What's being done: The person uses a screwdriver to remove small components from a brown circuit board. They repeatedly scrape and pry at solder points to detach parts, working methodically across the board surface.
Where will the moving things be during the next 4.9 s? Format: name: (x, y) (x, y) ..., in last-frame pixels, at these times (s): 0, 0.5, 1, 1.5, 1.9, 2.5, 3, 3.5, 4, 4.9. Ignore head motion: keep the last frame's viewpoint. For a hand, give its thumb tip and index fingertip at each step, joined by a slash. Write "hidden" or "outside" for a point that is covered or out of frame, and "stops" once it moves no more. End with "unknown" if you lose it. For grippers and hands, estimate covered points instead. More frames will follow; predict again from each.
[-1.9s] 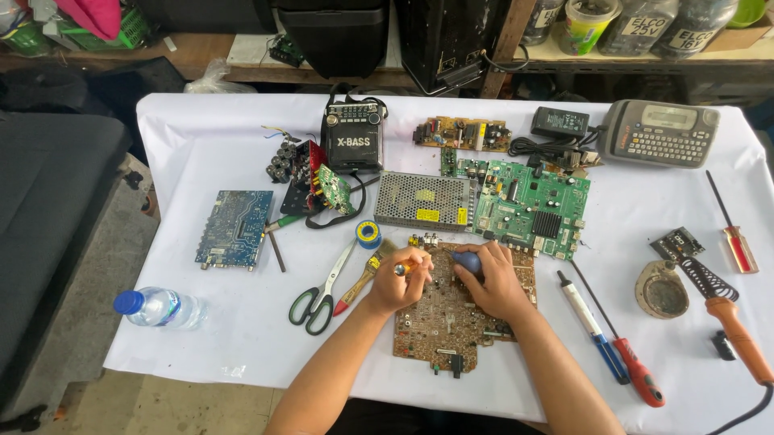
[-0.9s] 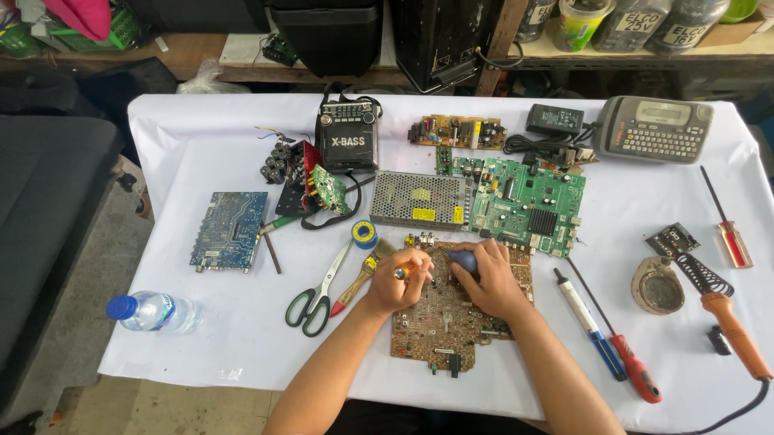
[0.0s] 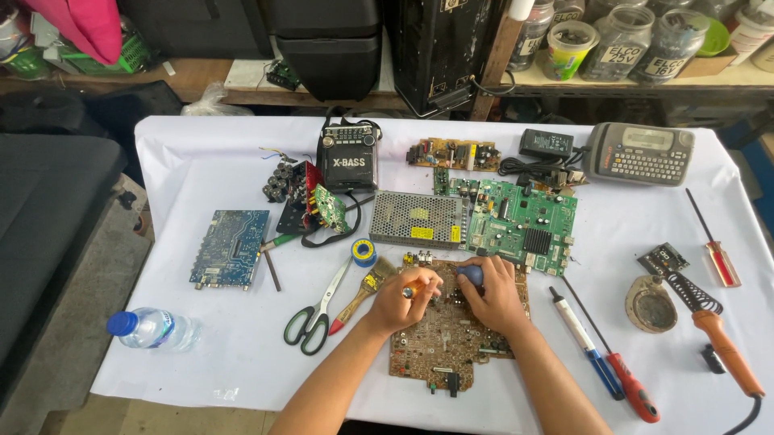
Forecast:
orange-handled screwdriver: (412, 290) (391, 281) (388, 282) (386, 288) (393, 283) (392, 278) (392, 281) (385, 276) stops
blue-handled screwdriver: (470, 274) (472, 278) (448, 285) stops
left hand: (436, 283)/(430, 283) (413, 277)/(406, 277) (409, 278)/(403, 276) (411, 280)/(411, 276) (415, 278)/(414, 269) (413, 274)/(412, 264) (413, 276)/(412, 264) (406, 272)/(404, 256) stops
right hand: (460, 278)/(465, 267) (462, 283)/(468, 270) (439, 291)/(444, 276) stops

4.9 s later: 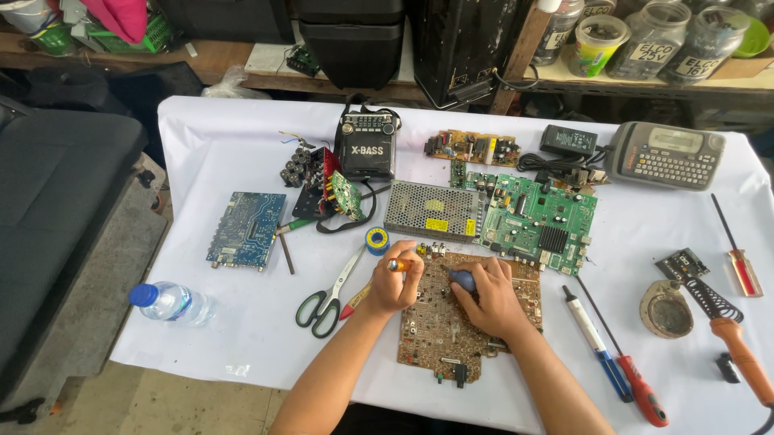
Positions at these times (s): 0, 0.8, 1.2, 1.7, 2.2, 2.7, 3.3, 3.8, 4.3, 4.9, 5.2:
blue-handled screwdriver: (462, 279) (462, 278) (462, 279) (462, 279) (477, 269) (472, 263) stops
left hand: (420, 263)/(418, 245) (419, 261)/(416, 242) (420, 261)/(419, 243) (420, 262)/(419, 244) (423, 263)/(422, 243) (418, 265)/(416, 245) (423, 265)/(421, 243) (426, 267)/(423, 244) (429, 268)/(428, 246) (430, 272)/(430, 250) (433, 271)/(432, 252)
right hand: (454, 285)/(458, 274) (452, 284)/(457, 272) (454, 287)/(459, 274) (453, 285)/(458, 273) (466, 276)/(474, 261) (462, 264)/(466, 257) (458, 269)/(464, 262) (463, 267)/(468, 261) stops

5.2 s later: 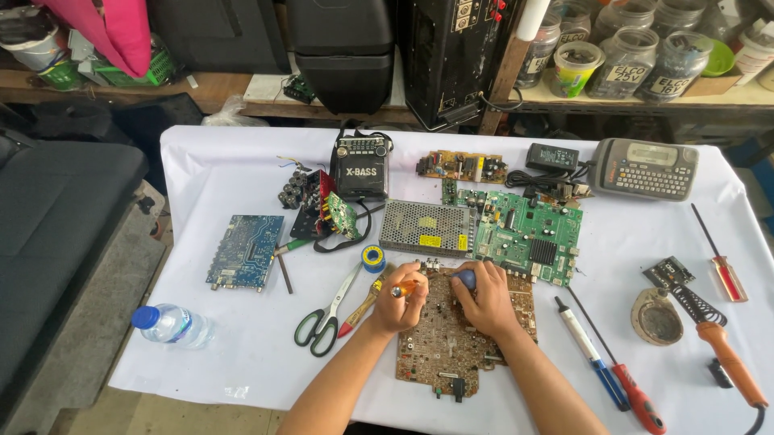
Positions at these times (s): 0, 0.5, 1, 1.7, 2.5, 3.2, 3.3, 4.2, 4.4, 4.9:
blue-handled screwdriver: (464, 278) (465, 277) (479, 273) (481, 274) (480, 274) (453, 288) stops
left hand: (425, 287)/(423, 268) (424, 288)/(424, 270) (428, 285)/(425, 270) (441, 290)/(435, 272) (430, 287)/(425, 264) (410, 275)/(406, 256) (411, 276)/(408, 258) (411, 275)/(407, 257) (413, 278)/(410, 260) (417, 283)/(417, 265)
right hand: (454, 278)/(459, 273) (454, 278)/(460, 270) (466, 271)/(473, 266) (469, 271)/(474, 268) (467, 273)/(472, 269) (441, 291)/(447, 280) (441, 290)/(446, 279) (439, 294)/(445, 285) (447, 289)/(450, 282) (446, 291)/(449, 283)

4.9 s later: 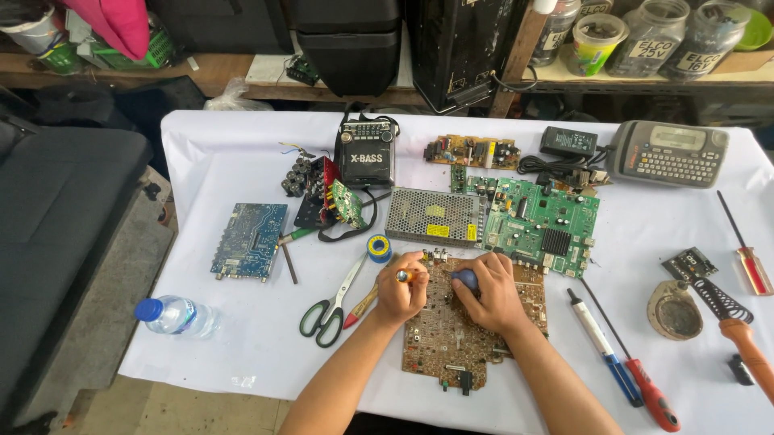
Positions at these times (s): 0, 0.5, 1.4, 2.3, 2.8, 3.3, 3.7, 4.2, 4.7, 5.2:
blue-handled screwdriver: (464, 279) (465, 278) (463, 278) (468, 279) (470, 273) (479, 270) (476, 271) (476, 274) (480, 272) (493, 270)
right hand: (455, 280)/(458, 272) (455, 280)/(458, 272) (453, 280)/(457, 273) (456, 281)/(461, 274) (457, 274)/(461, 268) (466, 270)/(471, 264) (458, 269)/(467, 265) (457, 271)/(468, 268) (461, 266)/(472, 267) (476, 262)/(486, 264)

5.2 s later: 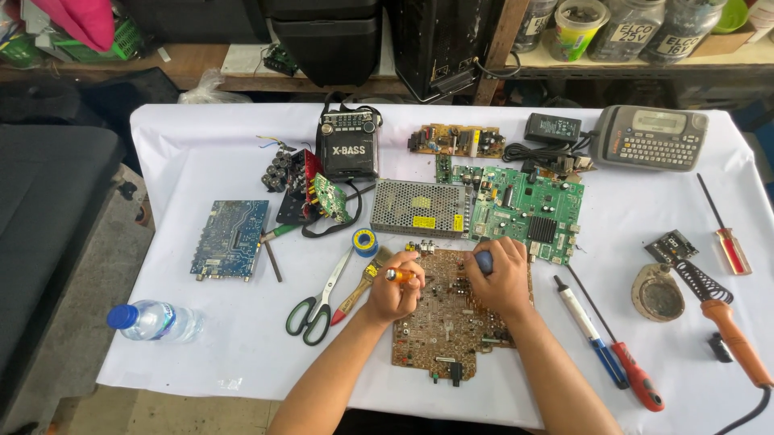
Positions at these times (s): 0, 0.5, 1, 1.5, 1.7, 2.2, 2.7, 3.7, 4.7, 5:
orange-handled screwdriver: (399, 275) (399, 273) (385, 271) (383, 269) (379, 266) (384, 269) (409, 287) (427, 275) stops
blue-handled screwdriver: (484, 261) (478, 263) (464, 275) (463, 277) (453, 274) (442, 279) (442, 276) (445, 268) (445, 276) (446, 274)
left hand: (416, 278)/(420, 257) (417, 277)/(419, 254) (401, 275)/(404, 250) (399, 276)/(403, 249) (396, 271)/(398, 246) (399, 275)/(403, 249) (426, 288)/(429, 267) (438, 287)/(433, 266) (440, 287)/(440, 272) (439, 285)/(443, 267)
right hand: (466, 253)/(476, 255) (460, 259)/(469, 260) (448, 275)/(454, 271) (445, 283)/(455, 272) (440, 287)/(444, 262) (439, 286)/(429, 270) (437, 281)/(433, 265) (442, 276)/(442, 261) (452, 275)/(438, 264) (444, 281)/(440, 265)

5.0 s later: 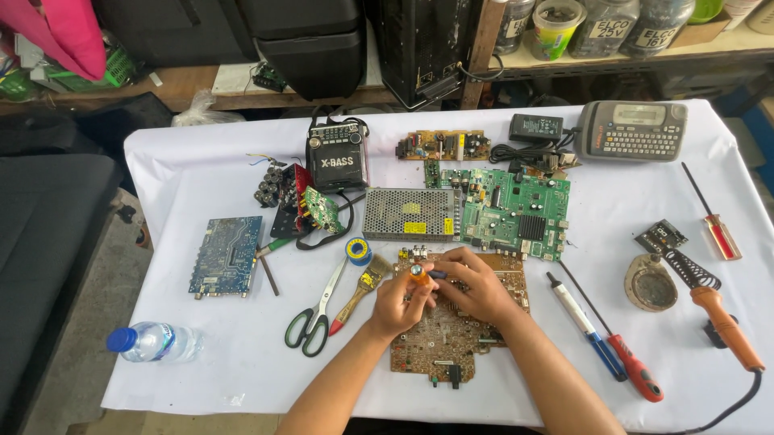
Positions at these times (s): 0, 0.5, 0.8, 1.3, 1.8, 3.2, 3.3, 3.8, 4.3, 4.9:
orange-handled screwdriver: (418, 275) (425, 275) (424, 278) (428, 276) (425, 273) (425, 278) (425, 278) (417, 277) (422, 274) (401, 276)
blue-handled screwdriver: (437, 274) (439, 273) (436, 270) (440, 277) (438, 275) (437, 265) (437, 265) (437, 263) (439, 277) (448, 263)
right hand: (435, 281)/(430, 266) (440, 274)/(428, 266) (442, 272)/(430, 263) (435, 276)/(431, 266) (440, 271)/(427, 259) (439, 275)/(434, 261) (437, 275)/(434, 261) (435, 276)/(435, 268) (433, 285)/(431, 270) (449, 274)/(449, 255)

